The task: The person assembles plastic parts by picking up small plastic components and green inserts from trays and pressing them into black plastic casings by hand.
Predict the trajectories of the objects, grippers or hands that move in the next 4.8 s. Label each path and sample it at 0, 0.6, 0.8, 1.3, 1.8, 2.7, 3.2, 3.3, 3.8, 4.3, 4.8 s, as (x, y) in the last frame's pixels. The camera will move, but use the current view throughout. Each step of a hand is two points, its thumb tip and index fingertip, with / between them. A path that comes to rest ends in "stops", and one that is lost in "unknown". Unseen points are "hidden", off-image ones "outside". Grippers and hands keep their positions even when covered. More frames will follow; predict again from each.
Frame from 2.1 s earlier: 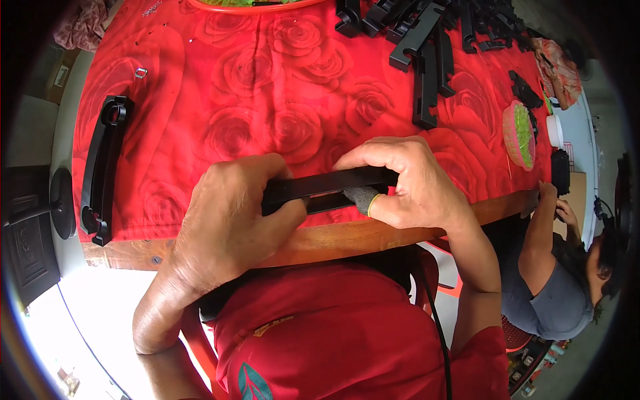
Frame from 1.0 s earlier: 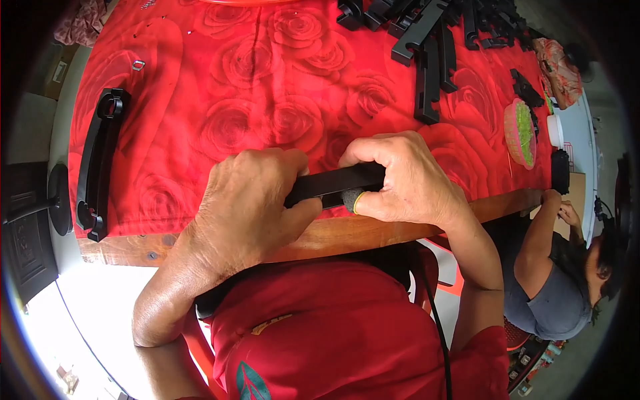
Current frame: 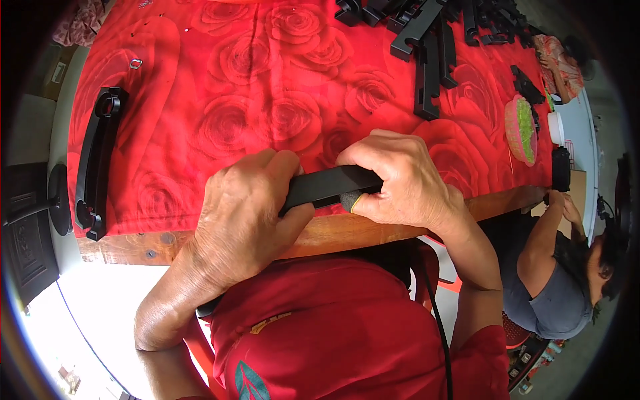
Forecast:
long black plastic casing: (322, 186) (323, 198) (329, 211) (326, 202) (321, 175) (319, 181) (321, 178) (321, 177) (312, 173) (311, 170) (312, 161)
left hand: (293, 207)/(288, 180) (301, 204)/(281, 174) (304, 215)/(282, 183) (305, 214)/(278, 174) (287, 195)/(274, 165) (286, 196)/(271, 180) (304, 193)/(296, 169) (305, 193)/(296, 168) (303, 190)/(304, 165) (305, 185)/(305, 161) (301, 173)/(303, 154)
right hand: (355, 187)/(350, 167) (345, 184)/(363, 156) (360, 197)/(377, 167) (356, 187)/(380, 157) (354, 174)/(360, 152) (358, 190)/(354, 170) (348, 185)/(356, 165) (347, 183)/(355, 163) (354, 192)/(332, 154) (348, 173)/(341, 148) (353, 172)/(338, 143)

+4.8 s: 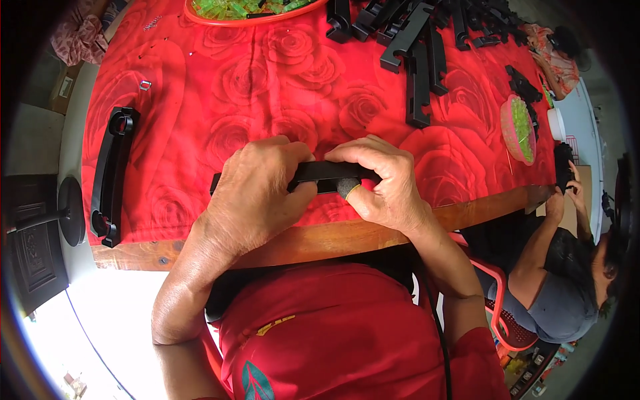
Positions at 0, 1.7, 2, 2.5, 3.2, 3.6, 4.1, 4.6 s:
long black plastic casing: (310, 174) (322, 184) (316, 188) (310, 185) (306, 191) (307, 197) (303, 183) (300, 178)
left hand: (300, 185)/(301, 167) (305, 195)/(308, 183) (301, 197)/(303, 184) (274, 196)/(272, 178) (285, 205)/(277, 180) (289, 209)/(281, 184) (283, 199)/(275, 177) (280, 192)/(271, 173)
right hand: (350, 182)/(333, 156) (348, 186)/(338, 169) (348, 187)/(338, 171) (352, 185)/(343, 169) (333, 194)/(331, 175) (337, 197)/(334, 181) (336, 186)/(329, 167) (332, 180)/(326, 162)

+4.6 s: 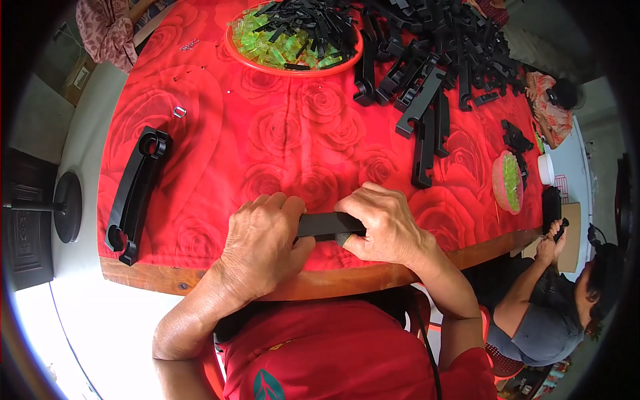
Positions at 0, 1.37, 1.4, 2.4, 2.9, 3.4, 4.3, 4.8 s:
long black plastic casing: (320, 225) (311, 229) (310, 229) (309, 244) (305, 243) (304, 229) (300, 246) (295, 246)
left hand: (302, 236)/(295, 218) (297, 240)/(290, 224) (298, 240)/(290, 224) (282, 254)/(279, 244) (288, 254)/(290, 241) (183, 158)/(243, 147) (219, 161)/(243, 211) (206, 161)/(240, 206)
right hand: (345, 228)/(343, 213) (339, 47)/(344, 41) (337, 45)/(342, 38) (353, 168)/(342, 153) (329, 247)/(323, 223) (336, 234)/(330, 219) (319, 258)/(321, 243) (322, 256)/(316, 243)

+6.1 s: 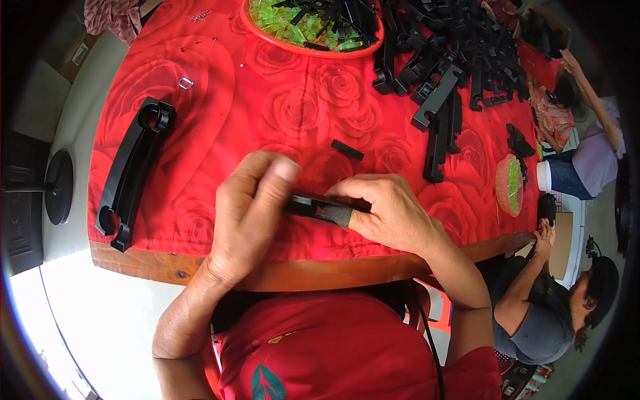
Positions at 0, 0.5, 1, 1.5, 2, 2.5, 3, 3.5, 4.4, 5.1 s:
long black plastic casing: (320, 208) (329, 211) (330, 211) (327, 214) (330, 220) (340, 223) (348, 224) (349, 223) (355, 219) (357, 217)
small black plastic strip: (347, 150) (350, 145) (357, 214) (332, 221) (330, 223) (348, 231) (348, 235) (352, 232) (359, 229) (362, 226)
left hand: (281, 161)/(289, 172) (299, 191)/(295, 186) (296, 210)/(299, 191) (299, 217)/(307, 197) (303, 226)/(311, 204) (311, 235)/(316, 215) (320, 238)/(331, 214) (324, 237)/(330, 219) (331, 235)/(336, 212) (330, 233)/(339, 217)
right hand: (331, 213)/(332, 199) (357, 157)/(353, 139) (374, 218)/(362, 204) (360, 229)/(350, 216) (363, 234)/(349, 219) (381, 240)/(372, 229) (375, 243)/(364, 229) (374, 235)/(382, 210) (381, 228)/(389, 202) (384, 224)/(397, 195)

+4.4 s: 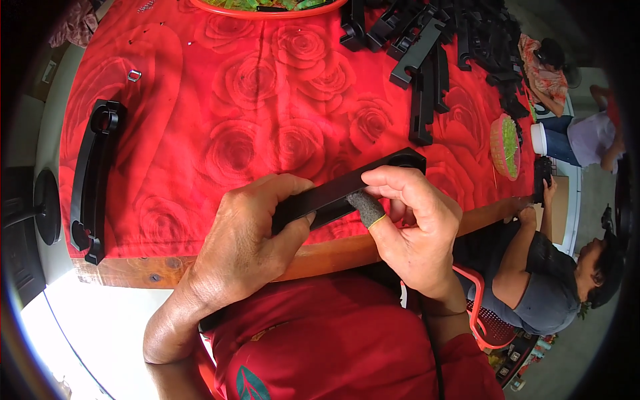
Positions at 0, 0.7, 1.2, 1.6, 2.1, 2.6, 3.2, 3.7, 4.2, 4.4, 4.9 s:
long black plastic casing: (330, 197) (332, 195) (332, 194) (339, 196) (342, 195) (341, 194) (331, 197) (335, 196) (337, 197) (337, 195) (337, 180)
small black plastic strip: (333, 210) (336, 208) (337, 208) (344, 211) (346, 210) (346, 208) hidden hidden hidden hidden (340, 192)
left hand: (303, 219)/(308, 191) (303, 216)/(312, 196) (304, 218)/(311, 198) (308, 220)/(317, 198) (312, 222)/(319, 199) (314, 222)/(319, 199) (312, 216)/(319, 194) (311, 217)/(315, 205) (311, 219)/(316, 207) (312, 218)/(317, 206) (309, 203)/(314, 199)
right hand: (363, 205)/(367, 174) (365, 200)/(376, 165) (366, 199)/(377, 165) (372, 202)/(385, 168) (377, 203)/(386, 157) (390, 201)/(396, 149) (364, 205)/(351, 180) (359, 202)/(356, 181) (364, 204)/(343, 186) (364, 203)/(340, 185) (372, 176)/(363, 146)

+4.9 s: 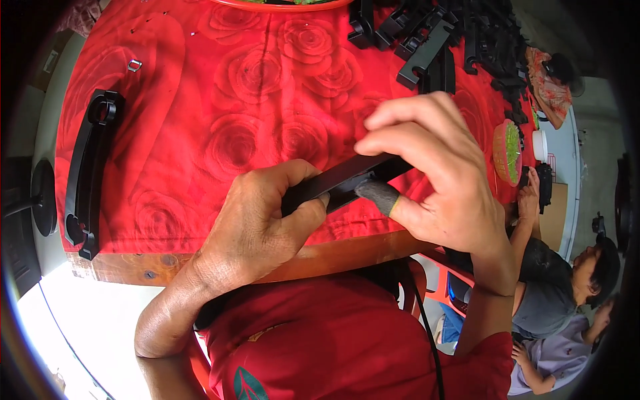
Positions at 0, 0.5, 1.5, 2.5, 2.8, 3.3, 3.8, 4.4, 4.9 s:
left hand: (312, 202)/(316, 199) (313, 198)/(317, 191) (326, 209)/(332, 191) (323, 204)/(329, 183) (325, 205)/(330, 180) (319, 201)/(324, 174) (320, 205)/(330, 186) (311, 209)/(328, 187) (315, 209)/(326, 187)
right hand: (377, 177)/(371, 146) (376, 207)/(364, 177) (390, 206)/(372, 186) (383, 195)/(376, 177) (371, 201)/(362, 181) (374, 192)/(373, 166) (392, 191)/(380, 168) (387, 195)/(375, 175) (390, 200)/(381, 181)

